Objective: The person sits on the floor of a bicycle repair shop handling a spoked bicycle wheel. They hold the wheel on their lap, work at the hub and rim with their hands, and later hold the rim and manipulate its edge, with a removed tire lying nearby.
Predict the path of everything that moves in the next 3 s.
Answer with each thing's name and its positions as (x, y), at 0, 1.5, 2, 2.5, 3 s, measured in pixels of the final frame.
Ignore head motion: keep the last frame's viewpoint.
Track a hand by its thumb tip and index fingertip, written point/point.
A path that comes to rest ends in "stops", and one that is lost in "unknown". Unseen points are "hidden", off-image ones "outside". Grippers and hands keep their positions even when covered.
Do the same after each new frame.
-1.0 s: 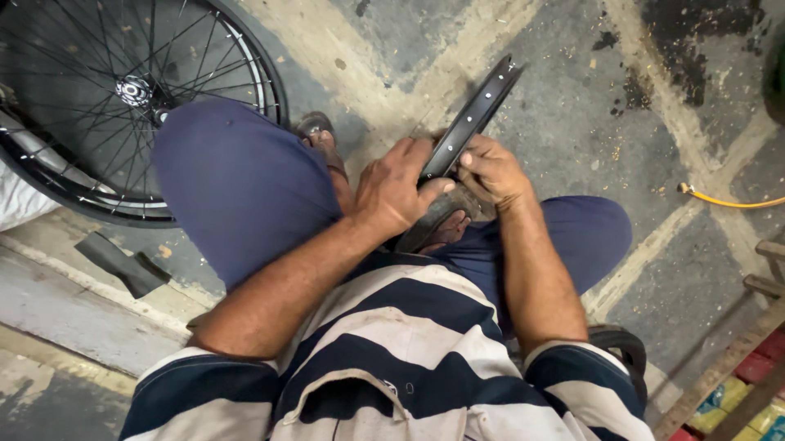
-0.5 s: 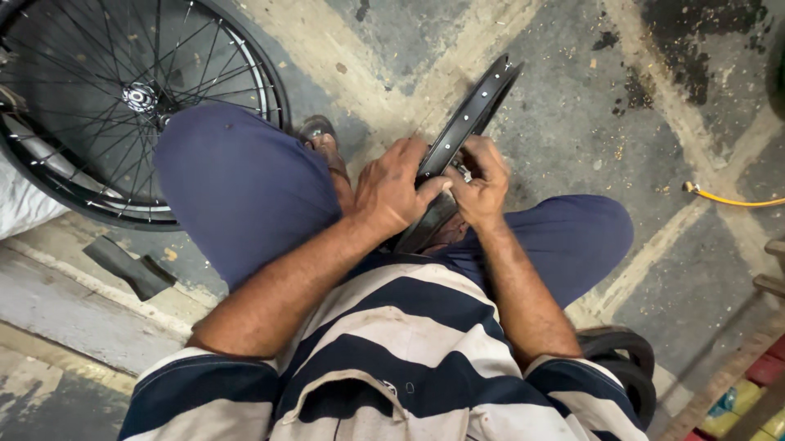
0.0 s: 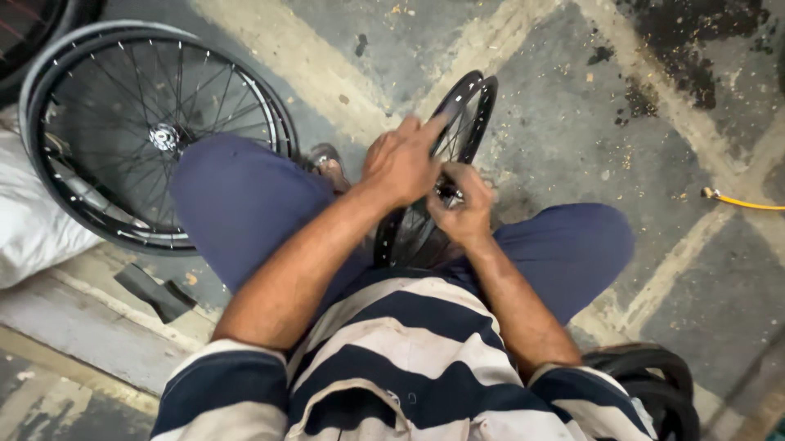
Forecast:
left hand: (437, 159)/(444, 112) (428, 192)/(403, 139) (435, 192)/(416, 156) (438, 193)/(421, 160) (442, 196)/(425, 161)
right hand: (434, 186)/(443, 165) (427, 171)/(442, 156) (435, 174)/(436, 149) (448, 179)/(436, 154) (456, 175)/(466, 159)

